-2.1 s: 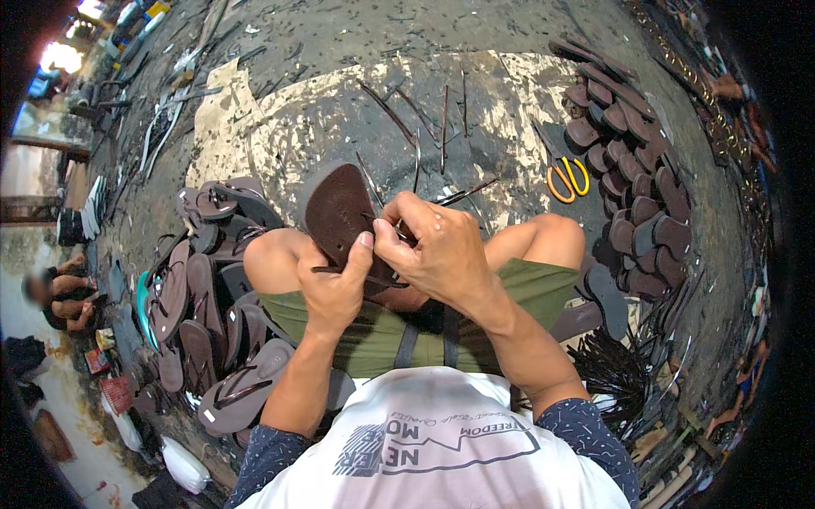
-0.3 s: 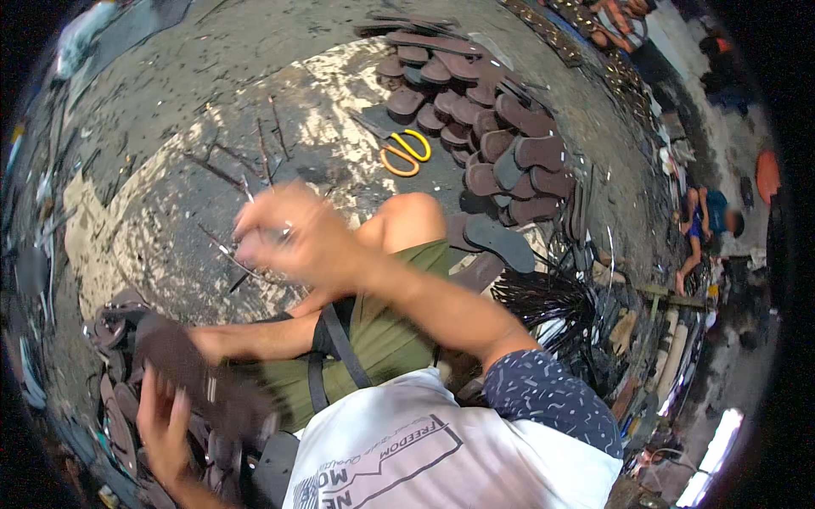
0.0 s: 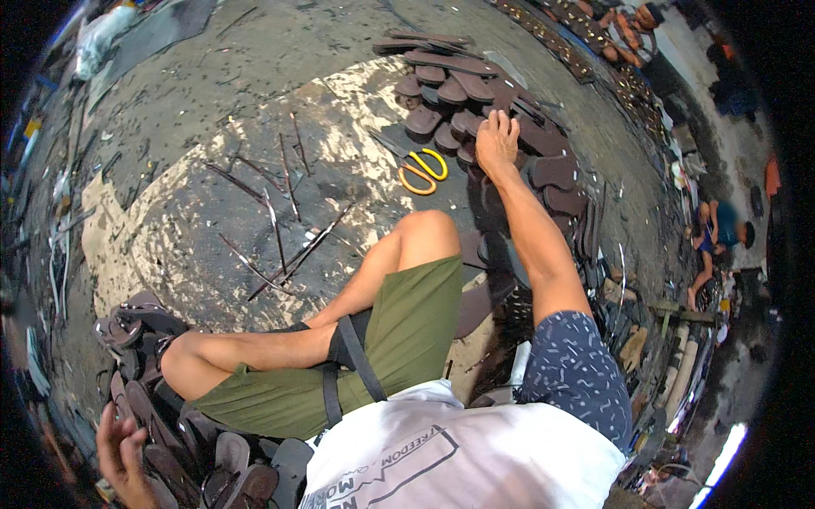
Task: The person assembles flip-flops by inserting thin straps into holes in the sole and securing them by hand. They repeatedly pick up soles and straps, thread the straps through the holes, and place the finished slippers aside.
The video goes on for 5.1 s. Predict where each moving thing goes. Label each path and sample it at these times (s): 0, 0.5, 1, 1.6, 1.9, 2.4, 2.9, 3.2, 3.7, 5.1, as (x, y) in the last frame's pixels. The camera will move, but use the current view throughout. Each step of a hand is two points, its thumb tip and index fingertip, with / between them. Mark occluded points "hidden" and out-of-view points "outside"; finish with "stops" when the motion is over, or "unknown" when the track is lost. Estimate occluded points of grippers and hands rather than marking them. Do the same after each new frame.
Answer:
brown flip-flop sole: (532, 132) (202, 373) (243, 396) (243, 396) (243, 396) (243, 396) (249, 410) (228, 348) (231, 315) (226, 295)
thin brown strap: (252, 265) (234, 254) (201, 341) (206, 322) (200, 311) (211, 311) hidden hidden hidden (262, 262)
thin brown strap: (299, 255) (299, 255) (299, 255) (233, 258) (213, 310) (240, 312) hidden hidden hidden (270, 261)
left hand: (133, 438)/(120, 407) (183, 366)/(149, 348) (159, 347)/(148, 328) (172, 339)/(157, 320) (201, 329)/(179, 303) (210, 332)/(184, 305) (229, 399)/(202, 377) (211, 357)/(198, 337) (229, 333)/(203, 305) (206, 309)/(195, 294)
right hand: (478, 132)/(484, 120) (252, 294)/(244, 276) (234, 331)/(235, 321) (225, 264)/(219, 254) (219, 318)/(202, 301) (221, 330)/(209, 313) outside (251, 388)/(238, 376) (237, 329)/(242, 319) (251, 343)/(249, 328)

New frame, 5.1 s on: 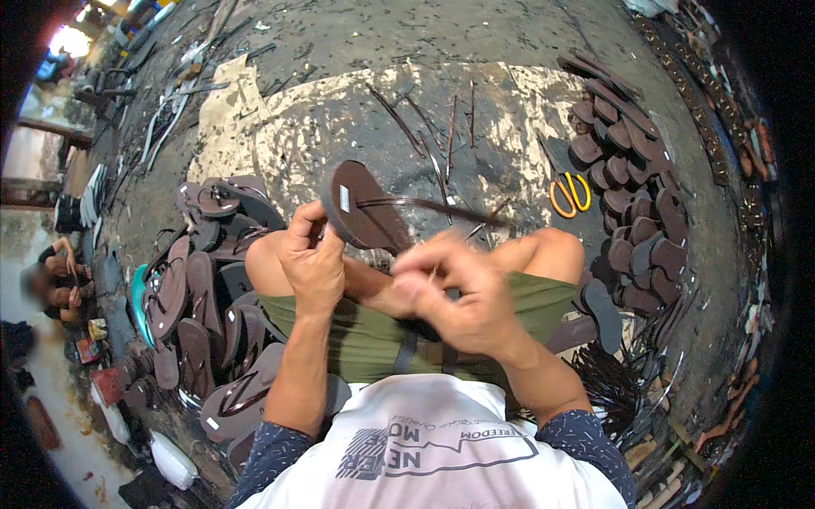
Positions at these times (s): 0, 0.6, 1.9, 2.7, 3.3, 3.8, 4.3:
brown flip-flop sole: (369, 219) (439, 200) (354, 231) (368, 232) (392, 221) (388, 220) (395, 257)
thin brown strap: (414, 205) hidden (382, 291) (346, 277) hidden hidden (405, 235)
thin brown strap: (433, 209) hidden (405, 234) (411, 238) hidden hidden (416, 253)
left hand: (343, 223)/(338, 204) (390, 226)/(394, 203) (366, 233)/(359, 210) (380, 246)/(371, 223) (391, 251)/(381, 207) (383, 246)/(369, 214) (339, 281)/(338, 254)
right hand: (392, 277)/(392, 262) (427, 211)/(412, 219) (395, 225)/(394, 213) (394, 235)/(404, 223) (405, 242)/(415, 235) (396, 248)/(402, 228) (448, 224)/(447, 217)

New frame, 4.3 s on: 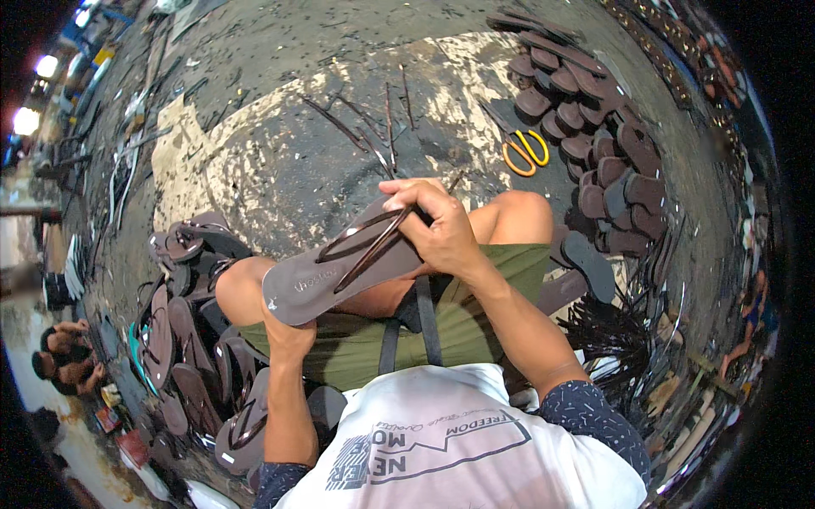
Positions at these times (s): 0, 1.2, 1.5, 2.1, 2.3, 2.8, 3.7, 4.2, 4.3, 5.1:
brown flip-flop sole: hidden (323, 245) (299, 334) (312, 341) (312, 341) (312, 341) (306, 332) (310, 330) (316, 291) (327, 245)
thin brown strap: (377, 153) (377, 153) (383, 159) (275, 251) (289, 235) (278, 245) hidden hidden hidden hidden
thin brown strap: (388, 123) (388, 123) (388, 123) (388, 123) (396, 119) (308, 199) hidden hidden hidden hidden
left hand: (306, 295)/(298, 270) (258, 235)/(250, 218) (250, 313)/(219, 290) (242, 245)/(234, 223) (250, 243)/(248, 222) (280, 252)/(269, 232) (265, 289)/(228, 261) (281, 322)/(276, 300) (283, 294)/(274, 271) (323, 277)/(299, 233)
right hand: (395, 214)/(392, 208) (393, 267)/(369, 259) (390, 186)/(403, 179) (405, 165)/(390, 154) (399, 154)/(393, 151) (326, 208)/(316, 191) (339, 311)/(327, 294) (426, 473)/(413, 471) (361, 375)/(353, 359) (329, 257)/(338, 247)

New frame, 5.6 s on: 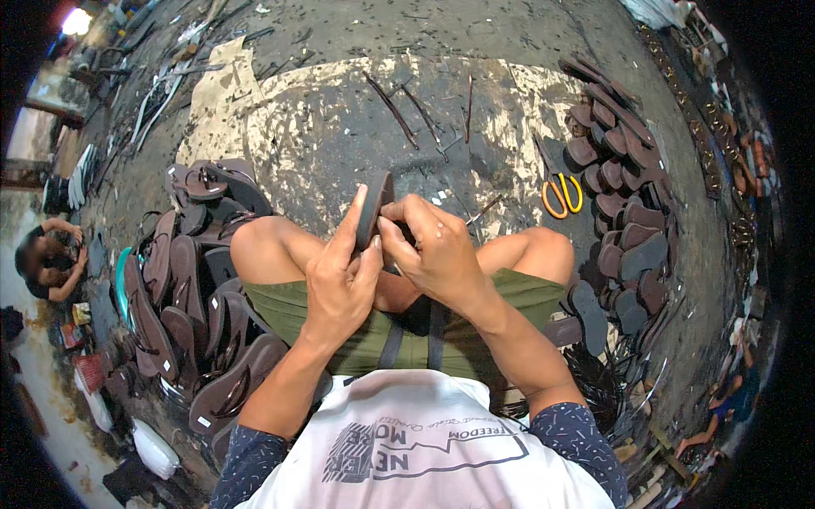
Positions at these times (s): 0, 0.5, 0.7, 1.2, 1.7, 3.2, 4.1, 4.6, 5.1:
brown flip-flop sole: (374, 214) (352, 215) (393, 210) (423, 194) (335, 226) (354, 229) (381, 230) (385, 225) (385, 220)
thin brown strap: hidden (388, 193) (449, 177) (302, 184) (344, 257) (339, 268) (396, 245) stops
thin brown strap: hidden (401, 197) (468, 174) (389, 277) (423, 194) (402, 250) hidden hidden hidden
left hand: (372, 247)/(360, 195) (326, 216)/(314, 192) (337, 227)/(326, 203) (357, 226)/(354, 212) (317, 194)/(329, 174) (371, 242)/(368, 224) (381, 256)/(381, 221) (386, 255)/(383, 222) (382, 250)/(376, 215)
right hand: (385, 230)/(390, 217) (388, 275)/(385, 255) (408, 225)/(385, 226) (417, 214)/(405, 231) (438, 229)/(442, 219) (387, 225)/(401, 218) (392, 246)/(402, 240) (394, 249)/(405, 242) (386, 244)/(394, 233)

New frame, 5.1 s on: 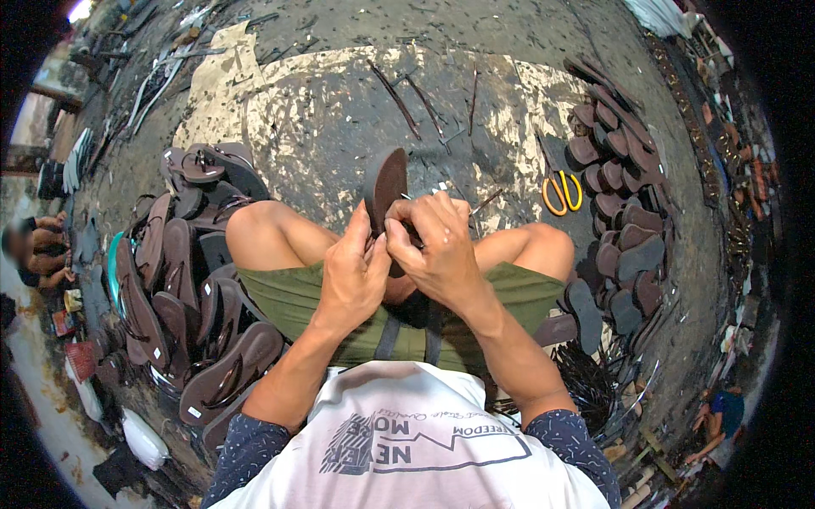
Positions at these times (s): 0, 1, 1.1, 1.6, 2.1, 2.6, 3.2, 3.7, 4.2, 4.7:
brown flip-flop sole: (386, 206) (382, 245) (380, 247) (164, 203) hidden hidden hidden hidden hidden hidden
brown flip-flop sole: hidden hidden hidden hidden (345, 221) (320, 315) (320, 315) (320, 315) (320, 315) (307, 288)
thin brown strap: (486, 201) (486, 201) (486, 201) (486, 201) (486, 201) (355, 223) (304, 172) (341, 184) (332, 192) hidden
thin brown strap: (395, 98) (395, 98) (395, 98) (395, 98) (395, 98) (395, 98) (385, 88) (399, 132) (367, 207) hidden
thin brown strap: hidden hidden hidden hidden (401, 105) (401, 105) (388, 91) (398, 137) (409, 144) (409, 144)
left hand: (383, 236)/(378, 200) (324, 271)/(313, 236) (319, 271)/(306, 238) (202, 252)/(219, 213) (306, 189)/(288, 163) (309, 224)/(302, 191) (267, 216)/(281, 201) (315, 180)/(316, 172) (337, 210)/(337, 188) (288, 250)/(261, 208)
right hand: (387, 229)/(396, 218) (448, 204)/(448, 197) (448, 202)/(450, 197) (608, 215)/(637, 215) (412, 296)/(388, 271) (370, 236)/(369, 221) (381, 85)/(385, 82) (406, 131)/(399, 124) (380, 217)/(364, 195) (463, 380)/(457, 370)

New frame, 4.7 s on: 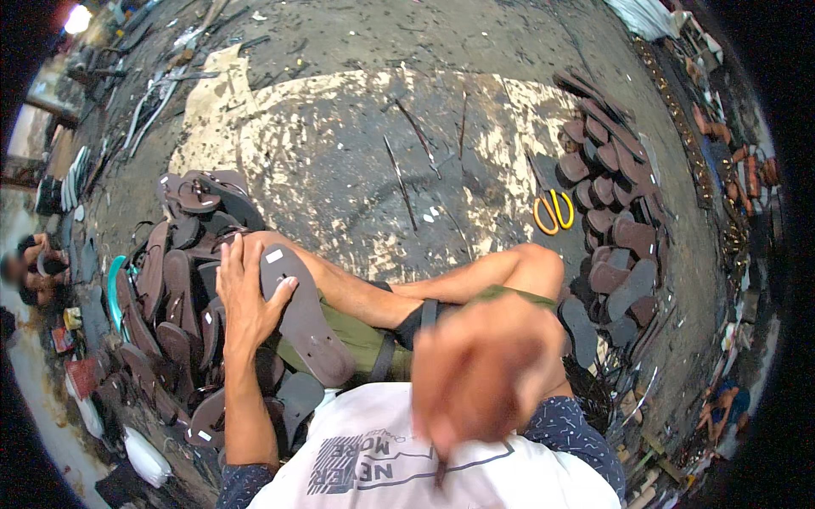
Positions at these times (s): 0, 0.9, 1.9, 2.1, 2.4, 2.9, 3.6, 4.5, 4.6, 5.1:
brown flip-flop sole: (303, 316) (328, 269) (372, 253) (375, 233) (380, 214) (381, 208) (312, 238) (337, 250) (335, 248) (351, 231)
thin brown strap: hidden hidden (410, 252) (447, 205) (428, 223) (409, 343) (301, 248) (308, 270) (305, 268) (325, 267)
thin brown strap: hidden hidden (422, 255) (455, 209) (432, 225) (475, 262) (408, 252) (383, 254) (379, 247) (379, 249)
left hand: (283, 281)/(256, 241) (336, 276)/(326, 255) (340, 261)/(346, 235) (338, 243)/(341, 226) (348, 259)/(342, 234) (390, 290)/(400, 283) (285, 204)/(291, 183) (350, 251)/(349, 237) (353, 251)/(352, 241) (356, 251)/(338, 224)
right hand: (444, 416)/(438, 409) (356, 290)/(369, 283) (391, 260)/(395, 239) (408, 260)/(431, 232) (409, 232)/(402, 223) (411, 235)/(410, 220) (433, 263)/(442, 246) (364, 241)/(376, 232) (364, 242)/(376, 233) (361, 234)/(366, 225)

